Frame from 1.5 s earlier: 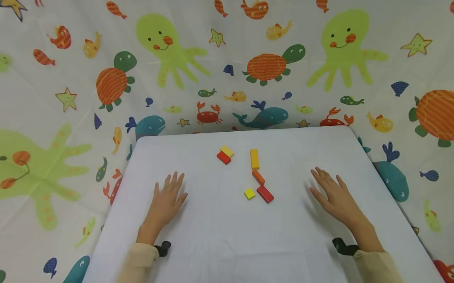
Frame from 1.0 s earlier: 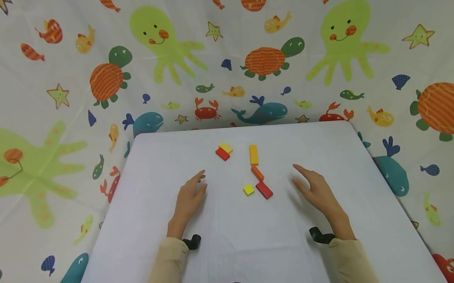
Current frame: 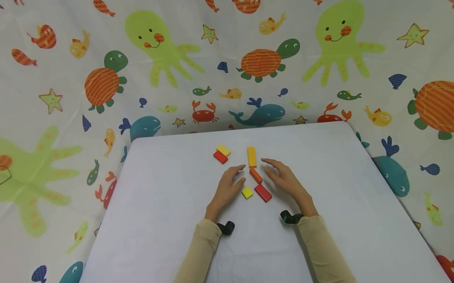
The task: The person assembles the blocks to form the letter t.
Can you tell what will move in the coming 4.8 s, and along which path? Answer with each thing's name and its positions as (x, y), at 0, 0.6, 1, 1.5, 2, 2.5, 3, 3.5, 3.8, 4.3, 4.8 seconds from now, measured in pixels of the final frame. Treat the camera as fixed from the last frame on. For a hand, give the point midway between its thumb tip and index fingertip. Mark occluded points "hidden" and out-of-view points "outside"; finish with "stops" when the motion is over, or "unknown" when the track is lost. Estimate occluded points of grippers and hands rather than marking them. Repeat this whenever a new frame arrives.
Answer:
left hand: (241, 173) (239, 165) (241, 162) (243, 165) stops
right hand: (259, 166) (254, 160) (253, 161) (251, 165) (250, 165) (249, 166) (250, 166) (250, 168) (250, 175) stops

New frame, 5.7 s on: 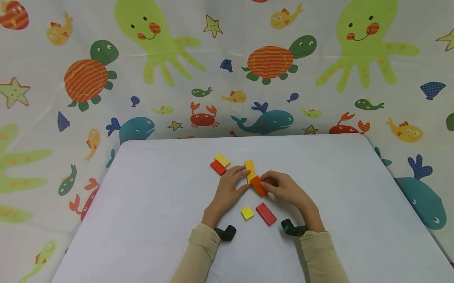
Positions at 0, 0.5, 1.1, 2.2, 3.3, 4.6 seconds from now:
orange rectangular block: (258, 186) (260, 183) (262, 180) (263, 174) (263, 160) (261, 158)
right hand: (256, 184) (258, 181) (261, 176) (261, 170) (265, 158) (264, 158)

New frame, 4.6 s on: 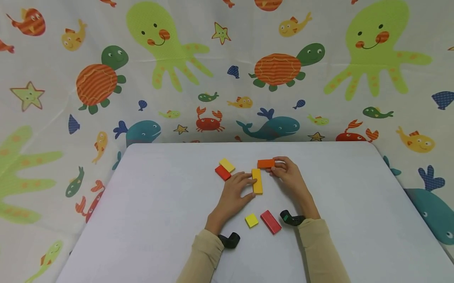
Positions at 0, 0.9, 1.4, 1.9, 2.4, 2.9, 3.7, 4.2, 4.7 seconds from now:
right hand: (269, 163) (269, 166) (268, 166) (269, 164) (267, 164) (264, 165) (264, 166) (263, 165) (257, 171)

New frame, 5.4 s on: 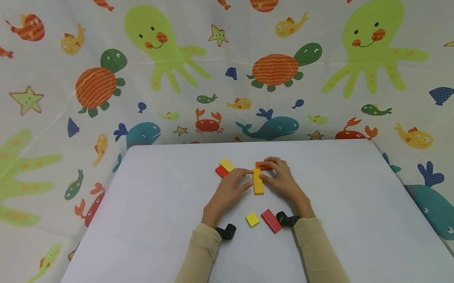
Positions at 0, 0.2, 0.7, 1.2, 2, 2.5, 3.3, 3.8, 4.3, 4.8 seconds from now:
medium light-yellow rectangular block: (227, 164) (227, 164) (227, 164) (227, 164) (228, 168) (232, 167) (236, 164) (238, 168) (243, 168) (244, 168)
left hand: (249, 179) (247, 175) (242, 168) (232, 165) (228, 170) (229, 168) (234, 165) (235, 167) (238, 168) (240, 168)

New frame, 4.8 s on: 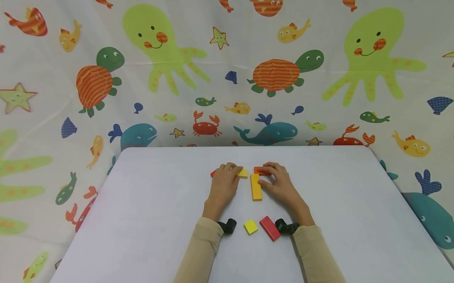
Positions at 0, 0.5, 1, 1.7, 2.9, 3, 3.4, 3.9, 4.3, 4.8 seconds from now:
medium light-yellow rectangular block: (241, 173) (241, 175) (242, 175) (245, 173) (244, 169) (244, 169) (247, 169) (251, 170) stops
left hand: (237, 173) (237, 174) (239, 175) (242, 174) (238, 169) (238, 169) (241, 171) (251, 175) stops

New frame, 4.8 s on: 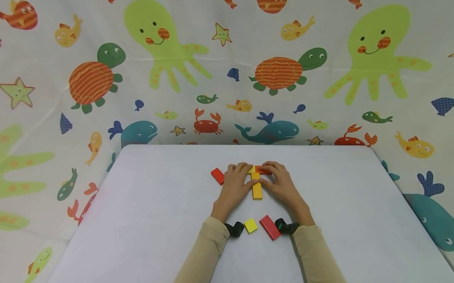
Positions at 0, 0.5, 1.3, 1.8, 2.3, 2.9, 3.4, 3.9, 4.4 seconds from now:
shorter red rectangular block: (218, 175) (218, 175) (218, 175) (218, 175) (222, 175) (224, 174) (228, 168) (229, 167) (238, 164)
left hand: (251, 174) (251, 175) (243, 170) (228, 174) (220, 176) (219, 174) (221, 168) (225, 168) (228, 162)

